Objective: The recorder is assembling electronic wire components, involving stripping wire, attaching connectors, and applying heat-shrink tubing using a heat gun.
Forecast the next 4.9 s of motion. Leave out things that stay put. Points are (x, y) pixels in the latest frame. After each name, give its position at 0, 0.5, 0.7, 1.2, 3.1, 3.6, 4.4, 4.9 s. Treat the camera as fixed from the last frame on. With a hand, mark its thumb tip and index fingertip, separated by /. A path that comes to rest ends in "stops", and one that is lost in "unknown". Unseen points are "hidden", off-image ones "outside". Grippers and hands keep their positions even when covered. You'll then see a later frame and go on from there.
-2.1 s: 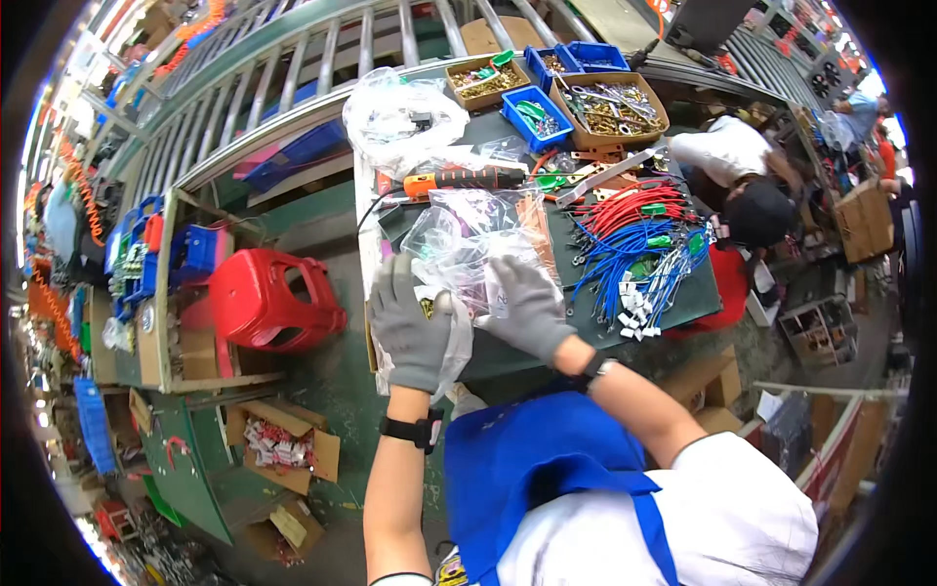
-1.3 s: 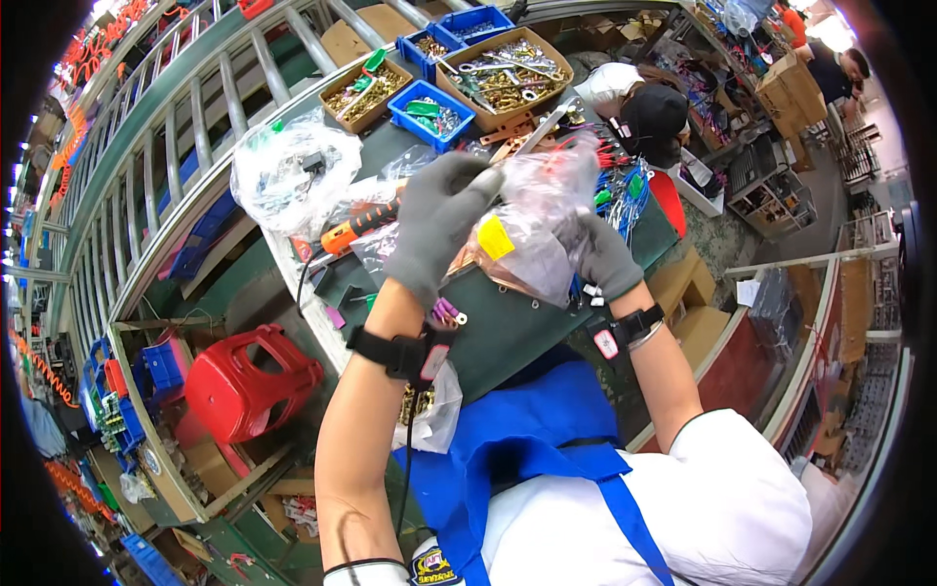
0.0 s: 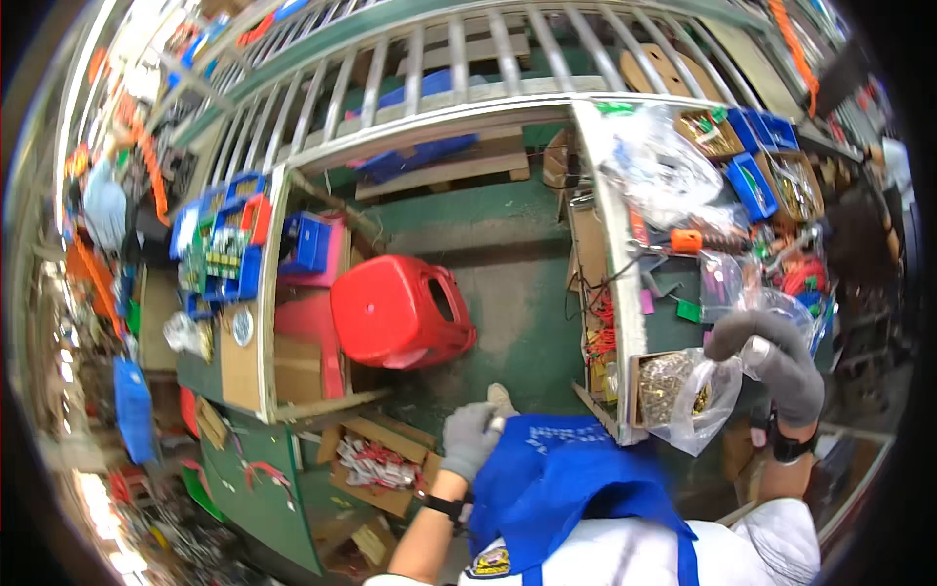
left hand: (500, 421)/(493, 409) (470, 321)/(455, 284) (579, 217)/(580, 175) (632, 205)/(658, 177) (660, 350)/(668, 324) (641, 299)/(635, 294) (676, 368)/(685, 347) (628, 341)/(628, 333)
right hand: (751, 353)/(725, 342) (640, 266)/(631, 246) (675, 212)/(687, 184) (673, 251)/(675, 242) (651, 497)/(656, 492) (650, 525)/(653, 518) (642, 502)/(645, 496) (639, 478)/(640, 475)

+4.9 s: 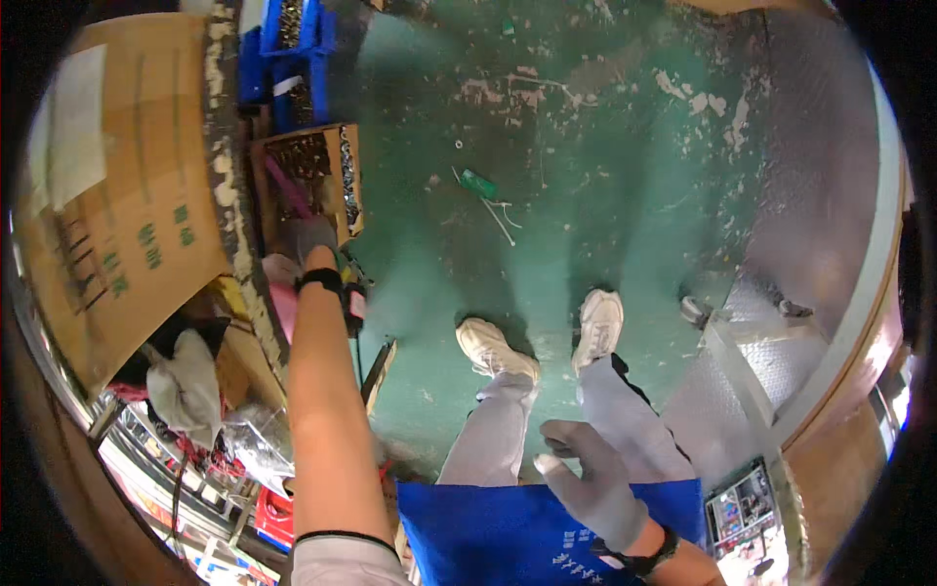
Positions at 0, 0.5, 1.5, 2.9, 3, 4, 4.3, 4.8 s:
pink heat-shrink tube: (290, 189) (417, 278) outside (72, 463) (70, 468) (93, 463) (86, 462) (79, 475)
left hand: (323, 233)/(314, 227) (491, 328)/(491, 327) outside (78, 482)/(80, 472) (74, 483)/(78, 476) (101, 474)/(83, 446) (93, 475)/(85, 457) (83, 487)/(72, 463)
right hand: (547, 465)/(550, 438) (611, 514)/(612, 486) unknown

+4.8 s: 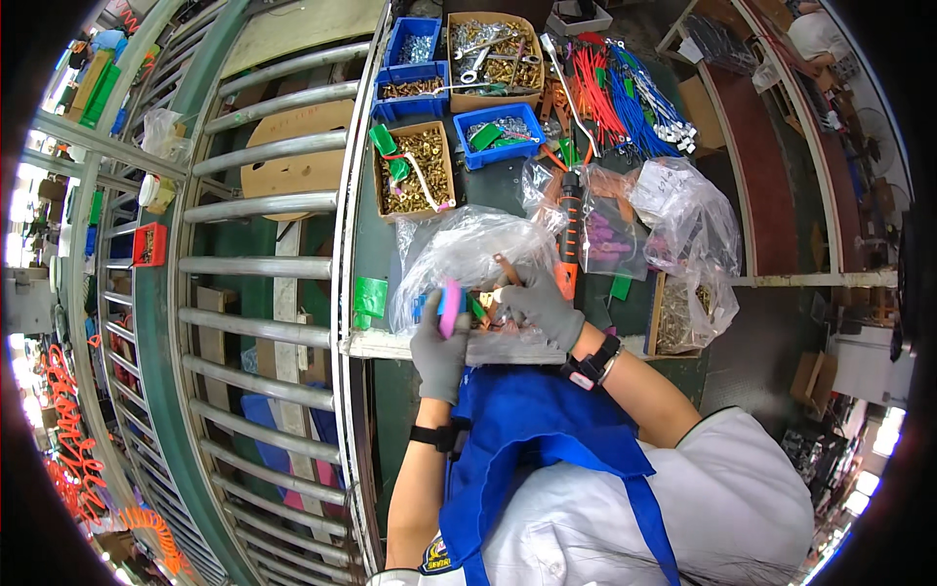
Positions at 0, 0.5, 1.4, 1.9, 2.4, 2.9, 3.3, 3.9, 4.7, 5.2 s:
pink heat-shrink tube: (449, 311) (433, 299) (438, 275) (440, 264) (505, 315) hidden hidden hidden hidden hidden
flat copper strip: (507, 271) (547, 249) (484, 256) (494, 268) hidden hidden hidden hidden hidden hidden
flat copper strip: hidden (458, 281) (450, 254) (469, 277) (465, 329) hidden hidden hidden hidden hidden
left hand: (469, 314)/(446, 294) (471, 285)/(481, 286) (442, 269)/(444, 264) (467, 278)/(456, 275) (512, 380)/(481, 359) (452, 549)/(456, 548) (467, 561)/(466, 571) (469, 579)/(472, 577) (472, 558)/(475, 558) (473, 548)/(474, 550)
right hand: (496, 298)/(492, 296) (561, 268)/(542, 272) (486, 266)/(476, 239) (496, 282)/(490, 259) (530, 286)/(525, 285) (473, 196)/(492, 147) (371, 460)/(328, 444) (441, 455)/(423, 437) (430, 518)/(419, 513) (448, 554)/(447, 552)

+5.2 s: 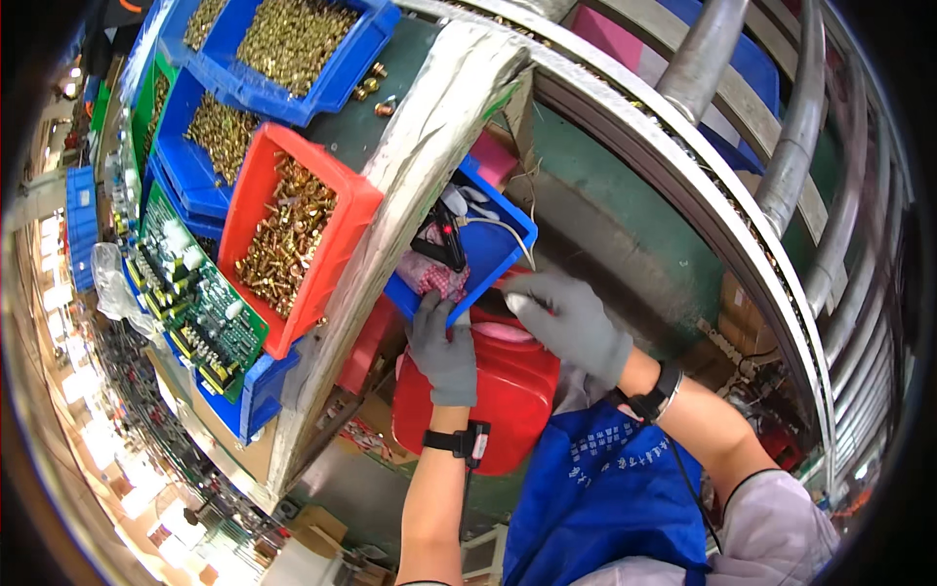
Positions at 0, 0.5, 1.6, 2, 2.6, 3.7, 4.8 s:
blue plastic bin with odds and ends: (461, 246) (390, 165) hidden hidden hidden hidden hidden
left hand: (462, 309)/(449, 301) (312, 214)/(309, 196) (326, 321)/(305, 297) (320, 321)/(297, 303) (329, 323)/(309, 308) (330, 315)/(314, 298) (377, 262)/(356, 250)
right hand: (516, 305)/(509, 288) (494, 276)/(489, 257) (329, 114)/(327, 97) (293, 179)/(287, 160) (339, 225)/(329, 207) (391, 215)/(384, 203) (449, 305)/(445, 299)

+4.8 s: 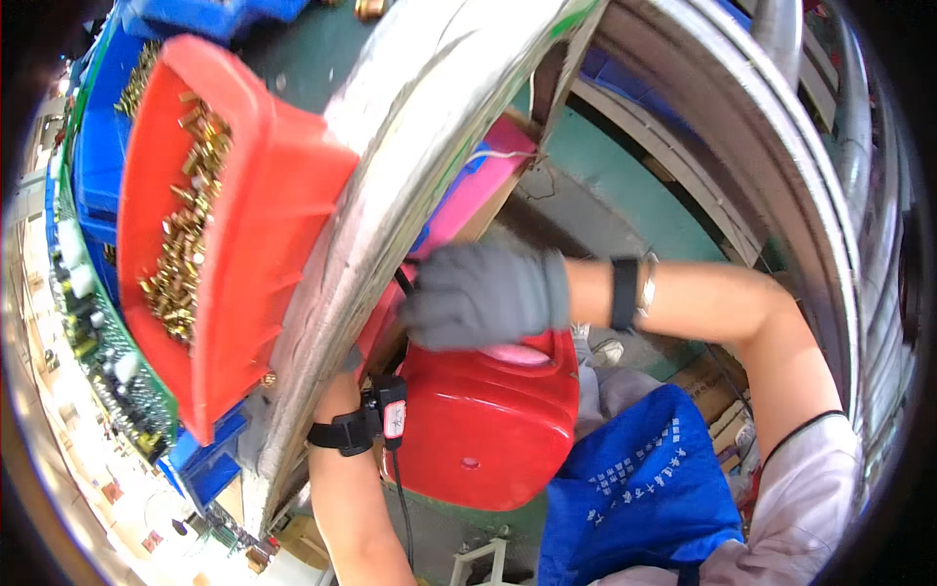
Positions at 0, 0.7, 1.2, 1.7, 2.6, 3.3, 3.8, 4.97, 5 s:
pink heat-shrink tube: hidden hidden (757, 553) (757, 553) (772, 585) (759, 553) (744, 553) (754, 534) (754, 534)
black scissors: (406, 278) (781, 478) outside outside outside (712, 571) (711, 570) (725, 566) (725, 566)
left hand: (353, 274)/(328, 259) (602, 344)/(557, 297) outside outside outside (758, 561)/(751, 562) (747, 560)/(742, 555) (755, 542)/(746, 543) (754, 542)/(745, 543)
right hand: (448, 335)/(443, 327) (787, 524)/(783, 537) outside outside outside (707, 581)/(711, 567) (719, 568)/(714, 563) (730, 568)/(726, 561) (729, 568)/(725, 561)

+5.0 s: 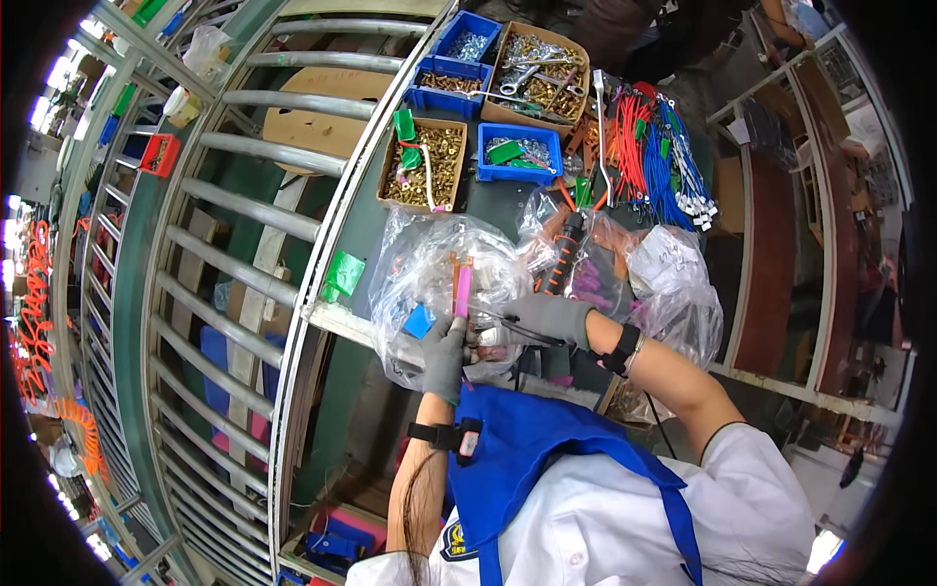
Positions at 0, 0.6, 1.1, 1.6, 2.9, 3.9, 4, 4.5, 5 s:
left hand: (459, 317)/(468, 323) (462, 321)/(472, 325) (463, 322)/(472, 326) (464, 320)/(472, 326) (451, 325)/(456, 323) (454, 337)/(459, 341) stops
right hand: (506, 328)/(508, 323) (509, 337)/(517, 330) (505, 335)/(516, 331) (508, 331)/(516, 331) (531, 342)/(521, 336) (504, 338)/(505, 334) stops

